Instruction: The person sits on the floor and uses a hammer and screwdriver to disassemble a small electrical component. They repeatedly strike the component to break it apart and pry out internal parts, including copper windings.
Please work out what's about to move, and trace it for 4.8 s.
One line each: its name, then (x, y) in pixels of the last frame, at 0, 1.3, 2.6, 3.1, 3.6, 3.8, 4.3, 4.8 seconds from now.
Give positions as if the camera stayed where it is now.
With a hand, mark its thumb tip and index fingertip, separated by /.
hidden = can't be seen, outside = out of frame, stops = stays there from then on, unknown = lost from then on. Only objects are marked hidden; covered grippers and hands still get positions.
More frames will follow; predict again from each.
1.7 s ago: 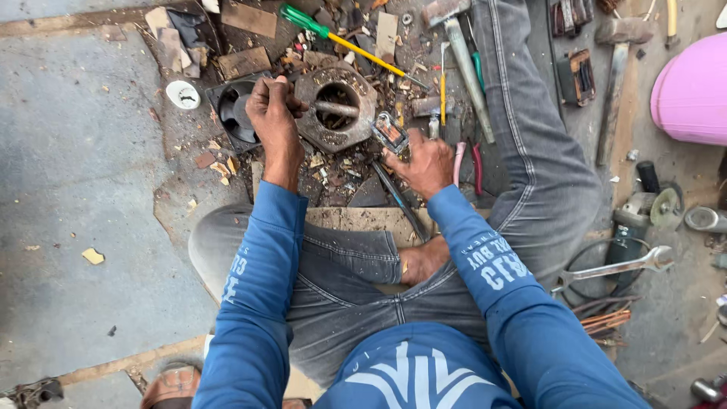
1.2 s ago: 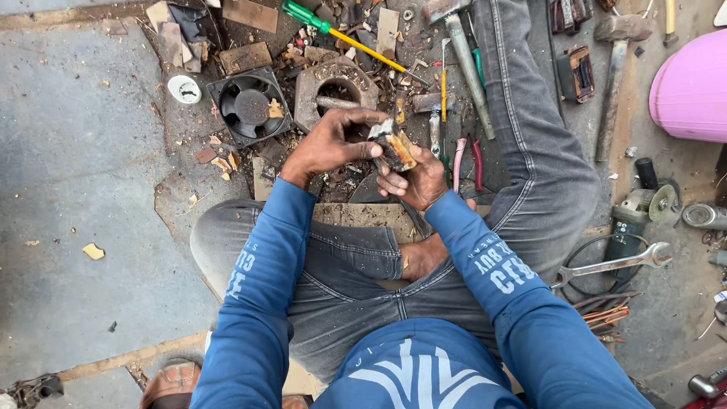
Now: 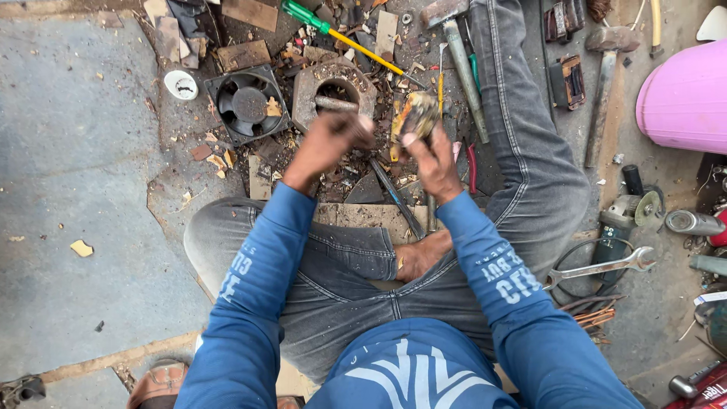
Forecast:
small transformer with copper windings: (417, 118) (438, 98) (389, 123) (454, 99) (375, 125) (379, 121) (404, 130) (359, 116)
left hand: (365, 123)/(370, 123) (296, 74)/(302, 95) (290, 70)/(298, 89) (292, 69)/(300, 89) (293, 70)/(300, 90) (293, 71)/(299, 91) (314, 77)/(320, 90) (378, 138)/(356, 98)
right hand: (404, 135)/(405, 118) (421, 125)/(448, 95) (385, 131)/(393, 118) (429, 126)/(466, 78) (375, 132)/(385, 101) (363, 126)/(389, 96) (426, 116)/(397, 109) (391, 146)/(381, 122)

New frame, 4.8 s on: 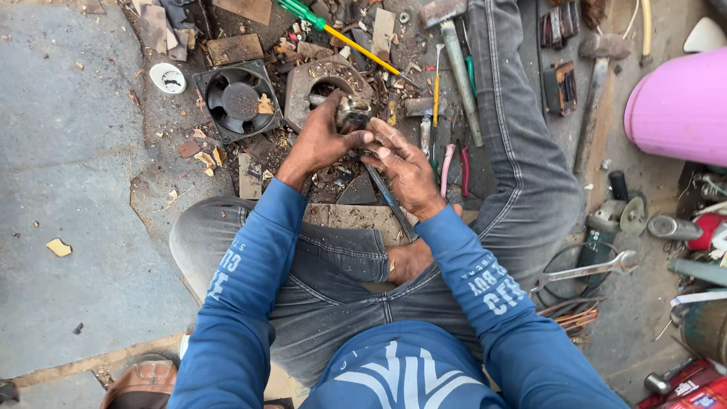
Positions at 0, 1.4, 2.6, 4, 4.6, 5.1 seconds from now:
small transformer with copper windings: (353, 115) (341, 116) (313, 118) (319, 117) (314, 117) (320, 112)
small hammer with metal handle: (426, 136) (426, 141) (486, 118) (406, 144) (390, 149) (394, 154)
left hand: (372, 138)/(351, 96) (336, 134)/(336, 99) (323, 131)/(316, 99) (332, 135)/(318, 97) (318, 132)/(308, 98) (330, 128)/(310, 95)
right hand: (385, 147)/(375, 121) (414, 154)/(411, 157) (438, 171)/(427, 160) (393, 167)/(386, 175) (375, 169)/(374, 179) (380, 177)/(378, 188)

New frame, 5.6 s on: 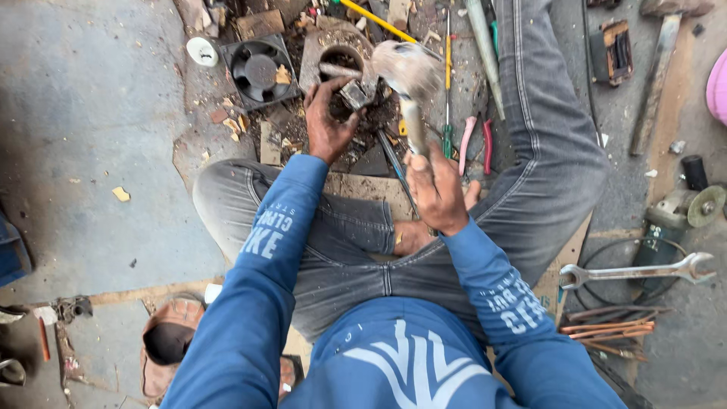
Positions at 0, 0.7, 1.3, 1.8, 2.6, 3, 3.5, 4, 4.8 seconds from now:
small hammer with metal handle: (412, 116) (388, 112) (407, 106) (403, 93) (411, 117) (425, 100) (442, 97) (434, 80) (418, 95)
left hand: (362, 108)/(348, 77) (367, 101)/(352, 73) (367, 97)/(354, 69) (366, 99)/(353, 71) (369, 98)/(354, 71) (371, 97)/(354, 72) (365, 102)/(355, 74) (367, 102)/(353, 76) (374, 99)/(357, 72)
right hand: (416, 162)/(408, 164) (404, 128)/(410, 134) (419, 135)/(429, 138) (412, 125)/(426, 121) (419, 144)/(420, 134) (428, 140)/(426, 136) (439, 136)/(429, 131) (438, 128)/(435, 132) (420, 113)/(427, 124)

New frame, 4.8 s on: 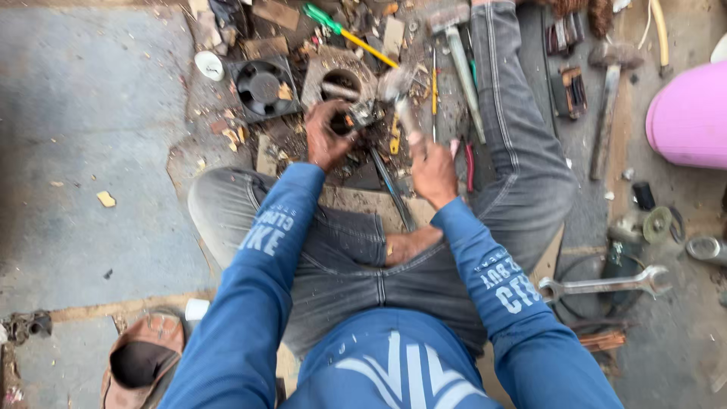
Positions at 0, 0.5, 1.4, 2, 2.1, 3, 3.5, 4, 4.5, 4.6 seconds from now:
small transformer with copper windings: (360, 116) (357, 117) (359, 116) (359, 115) (358, 116) (350, 112) (336, 115) (319, 116) stops
small hammer with metal handle: (408, 119) (411, 120) (393, 131) (419, 129) (444, 114) (387, 121) (426, 119) (408, 131) (382, 115) (374, 115)
left hand: (367, 123)/(353, 97) (363, 122)/(351, 99) (359, 126)/(349, 100) (362, 127)/(351, 100) (361, 129)/(350, 102) (355, 122)/(335, 101) (347, 126)/(327, 109) (331, 123)/(307, 107) stops
right hand: (410, 134)/(415, 146) (414, 137)/(420, 149) (399, 145)/(406, 159) (423, 145)/(423, 156) (445, 145)/(435, 158) (401, 131)/(404, 144) (440, 99)/(424, 129) (420, 114)/(403, 144) (397, 137)/(394, 136) (385, 127)/(388, 126)

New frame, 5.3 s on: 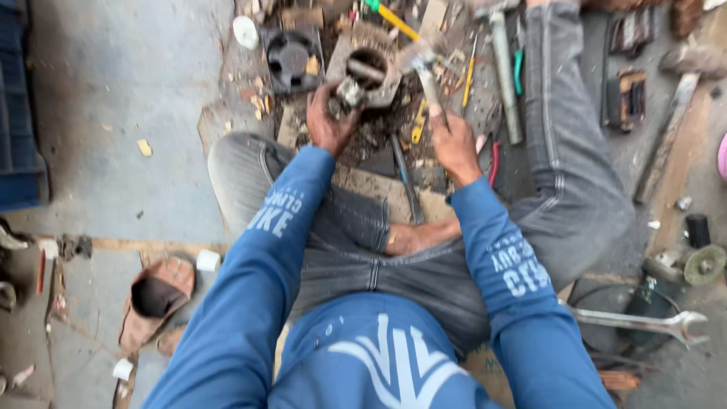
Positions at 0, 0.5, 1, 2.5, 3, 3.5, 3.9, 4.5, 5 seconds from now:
small transformer with copper windings: (349, 94) (330, 79) (346, 106) (341, 103) (341, 102) (343, 97) (344, 98) (354, 94) (357, 91)
small hammer with metal handle: (429, 89) (433, 82) (407, 96) (410, 86) (401, 94) (420, 108) (423, 108) (423, 113) (419, 101)
left hand: (360, 104)/(341, 75) (341, 86)/(324, 62) (370, 125)/(334, 79) (366, 116)/(332, 73) (364, 119)/(334, 71) (366, 120)/(334, 79) (349, 117)/(340, 79) (365, 106)/(353, 74) (365, 118)/(352, 64)
right hand: (435, 110)/(434, 126) (432, 101)/(430, 127) (412, 118)/(419, 133) (413, 113)/(423, 112) (408, 116)/(412, 126) (419, 117)/(411, 137) (425, 116)/(415, 139) (423, 120)/(416, 143) (418, 128)/(423, 139)

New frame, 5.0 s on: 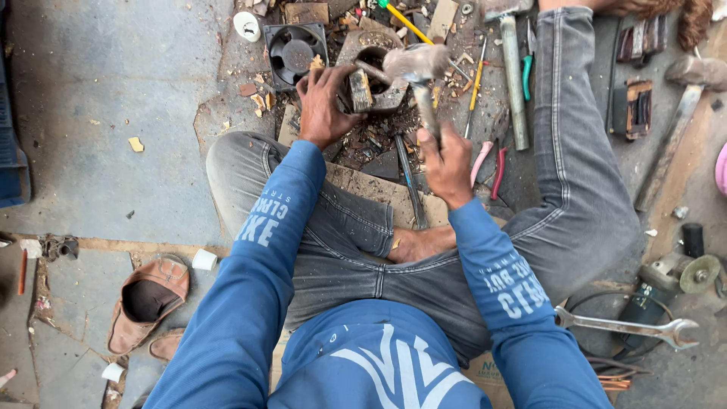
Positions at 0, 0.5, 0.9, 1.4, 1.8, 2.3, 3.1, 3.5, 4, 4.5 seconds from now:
small hammer with metal handle: (425, 105) (434, 88) (403, 107) (405, 106) (403, 110) (399, 99) (423, 77) (403, 98) (400, 115) (448, 122)
left hand: (367, 118)/(356, 63) (367, 120)/(353, 63) (363, 118)/(348, 65) (362, 119)/(350, 64) (371, 116)/(333, 47) (377, 112)/(338, 41) (379, 114)/(343, 40) (377, 114)/(343, 46) (380, 118)/(340, 52) (379, 118)/(341, 54)
right hand: (423, 132)/(427, 143) (430, 124)/(437, 116) (411, 129)/(413, 136) (414, 126)/(422, 126) (418, 131)/(418, 129) (411, 126)/(417, 123) (427, 114)/(428, 125) (407, 114)/(417, 120) (417, 130)/(418, 132) (442, 140)/(433, 141)

